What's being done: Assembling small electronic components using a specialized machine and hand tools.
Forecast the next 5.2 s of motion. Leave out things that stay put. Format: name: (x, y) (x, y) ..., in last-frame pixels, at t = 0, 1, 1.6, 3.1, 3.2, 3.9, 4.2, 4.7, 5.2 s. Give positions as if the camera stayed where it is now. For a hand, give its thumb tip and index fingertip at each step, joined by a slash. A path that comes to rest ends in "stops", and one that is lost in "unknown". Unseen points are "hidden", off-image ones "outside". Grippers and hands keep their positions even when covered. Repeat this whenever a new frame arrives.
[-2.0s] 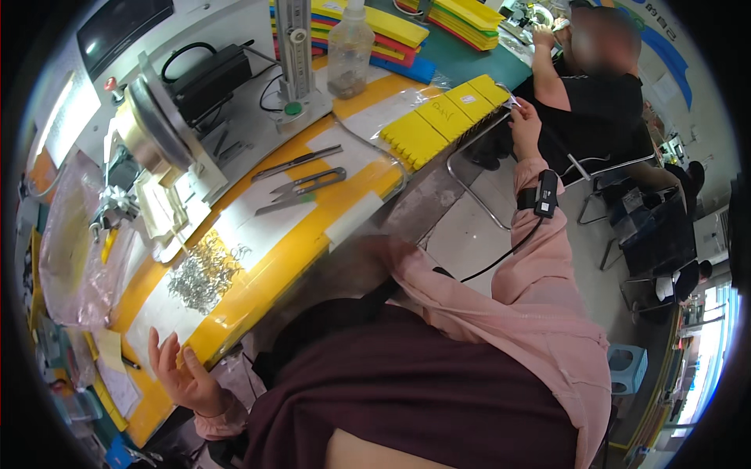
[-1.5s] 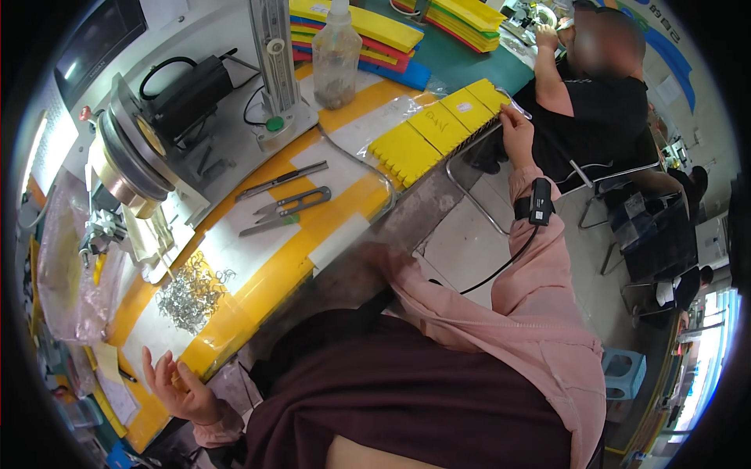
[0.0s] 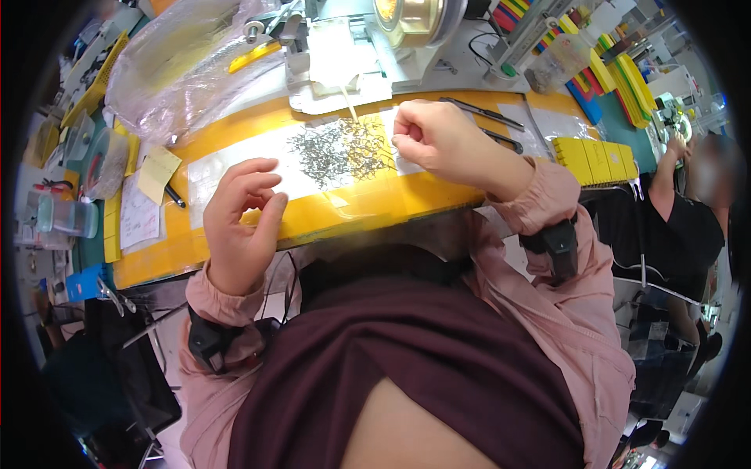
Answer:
left hand: (277, 196)/(274, 178) (363, 178)/(354, 160) (326, 60)/(330, 63) (292, 127)/(242, 62) (291, 122)/(239, 57) (294, 108)/(237, 34) (260, 99)/(238, 39) (259, 145)/(233, 84) (316, 180)/(327, 141)
right hand: (401, 148)/(407, 143) (372, 155)/(380, 161) (413, 176)/(417, 171) (324, 5)/(311, 14) (327, 5)/(313, 14) (315, 4)/(319, 11) (316, 58)/(301, 48) (411, 134)/(416, 133) (566, 32)/(567, 35)

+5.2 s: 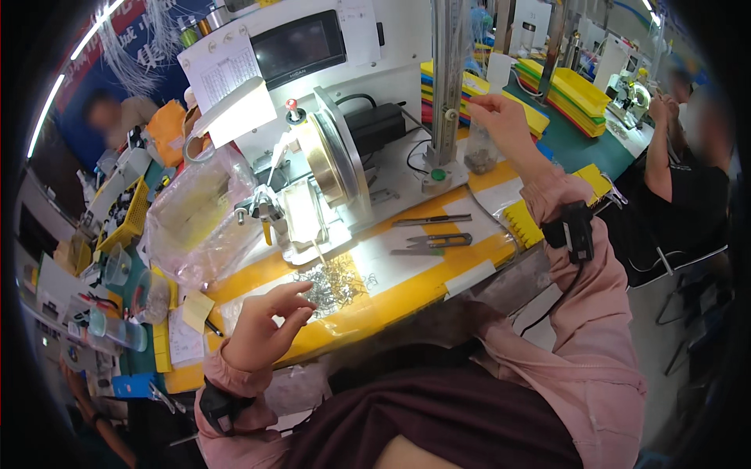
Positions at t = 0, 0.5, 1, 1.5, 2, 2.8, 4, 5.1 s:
left hand: (306, 313)/(307, 285) (371, 260)/(377, 244) (354, 254)/(356, 259) (257, 215)/(245, 194) (307, 186)/(300, 161) (233, 205)/(228, 214) (240, 227)/(244, 224) (241, 176)/(257, 173)
right hand: (471, 107)/(476, 108) (368, 261)/(370, 260) (382, 252)/(375, 232) (364, 134)/(363, 138) (348, 150)/(337, 147) (356, 144)/(353, 142) (462, 123)/(466, 121) (271, 192)/(273, 192)

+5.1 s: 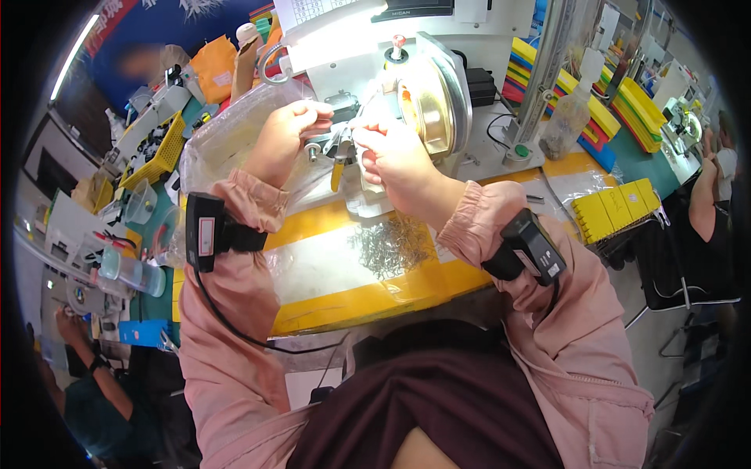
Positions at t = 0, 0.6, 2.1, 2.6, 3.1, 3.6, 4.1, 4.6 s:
thin wooden stick: (396, 208) (396, 208) (396, 208) (396, 208) (396, 208) (397, 191) (422, 178) (414, 146)
left hand: (313, 111)/(331, 110) (345, 117)/(361, 117) (339, 89)/(338, 109) (288, 90)/(305, 96) (347, 99)/(354, 99) (358, 161)/(359, 163) (355, 175)/(353, 174) (357, 173)/(353, 174)
right hand: (353, 131)/(355, 132) (356, 122)/(352, 122) (368, 119)/(370, 120) (328, 101)/(335, 103) (329, 116)/(339, 117) (422, 230)/(400, 204) (448, 202)/(444, 184) (452, 186)/(451, 161)

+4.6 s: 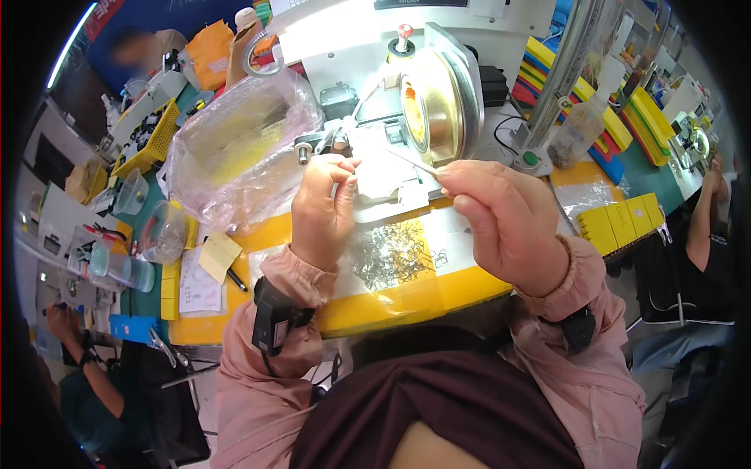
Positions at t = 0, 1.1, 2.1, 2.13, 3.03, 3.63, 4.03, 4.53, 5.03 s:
flat metal file with green end: (493, 236) (493, 236) (493, 236) (493, 236) (493, 236) (493, 236) (484, 241) (471, 238) (470, 240)
thin wooden stick: (413, 161) (393, 218) stops
left hand: (349, 178)/(345, 179) (348, 178)/(346, 178) (301, 161)/(299, 169) (296, 162)/(293, 169) (307, 157)/(309, 152) (303, 155)/(305, 163) (306, 156)/(307, 164) stops
right hand: (454, 205)/(455, 179) (415, 267)/(408, 241) (424, 254)/(422, 240) (430, 256)/(428, 241) (541, 218)/(542, 212) (523, 240)/(526, 234) (515, 245)/(520, 239) (503, 243)/(510, 237) (498, 246)/(503, 241)

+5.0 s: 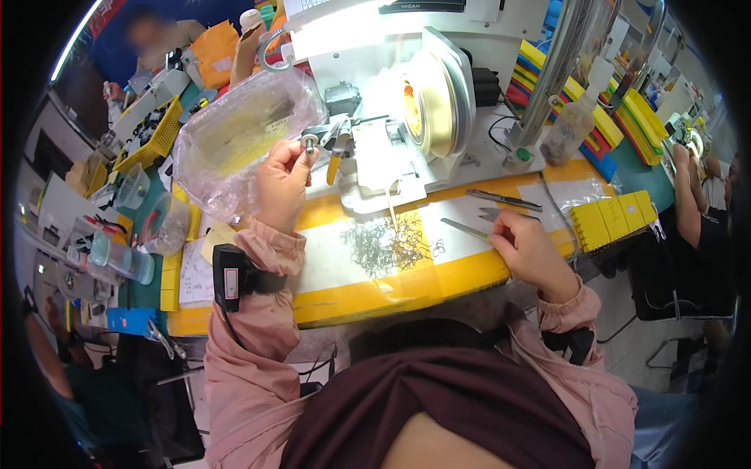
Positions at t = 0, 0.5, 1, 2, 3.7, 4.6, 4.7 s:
flat metal file with green end: (468, 230) (469, 225) (406, 203) (356, 121) hidden hidden hidden
left hand: (314, 151)/(314, 157) (282, 124)/(283, 129) (296, 92)/(308, 102) (327, 99)/(326, 104) (274, 131)/(284, 127) (357, 138)/(344, 137) (366, 154)/(353, 150)
right hand: (495, 240)/(500, 235) (497, 235)/(499, 233) (420, 234)/(417, 234) (358, 141)/(365, 154) (355, 139)/(356, 144) (368, 149)/(376, 145) (380, 159)/(385, 162)

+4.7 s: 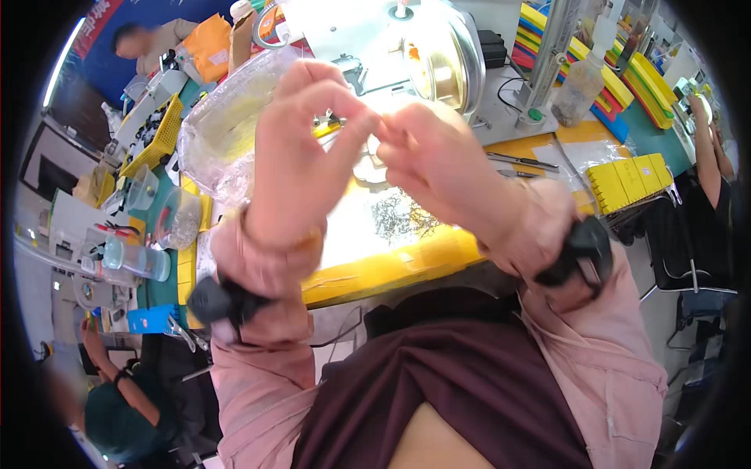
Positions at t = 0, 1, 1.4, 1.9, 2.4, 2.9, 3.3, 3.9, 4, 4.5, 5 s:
black thread snips: (516, 175) (516, 175) (516, 175) (516, 175) (516, 175) (516, 175) (516, 175) (515, 175) (514, 175) (517, 166) (441, 184)
left hand: (369, 120)/(355, 117) (392, 160)/(385, 154) (388, 154)/(385, 154) (394, 161)/(390, 155) (401, 168)/(396, 160) (387, 165)/(407, 104) (399, 175)/(389, 121) (393, 174)/(396, 170) (396, 174)/(400, 169) (399, 178)/(403, 171) (397, 181)/(399, 174)
right hand: (384, 123)/(390, 126) (420, 180)/(419, 189) (416, 172)/(404, 174) (422, 159)/(416, 158) (422, 149)/(417, 158) (416, 156)/(416, 163) (419, 152)/(420, 157) (485, 159)/(481, 159) (524, 167)/(521, 161) (516, 185)/(517, 175) (450, 201)/(447, 188)

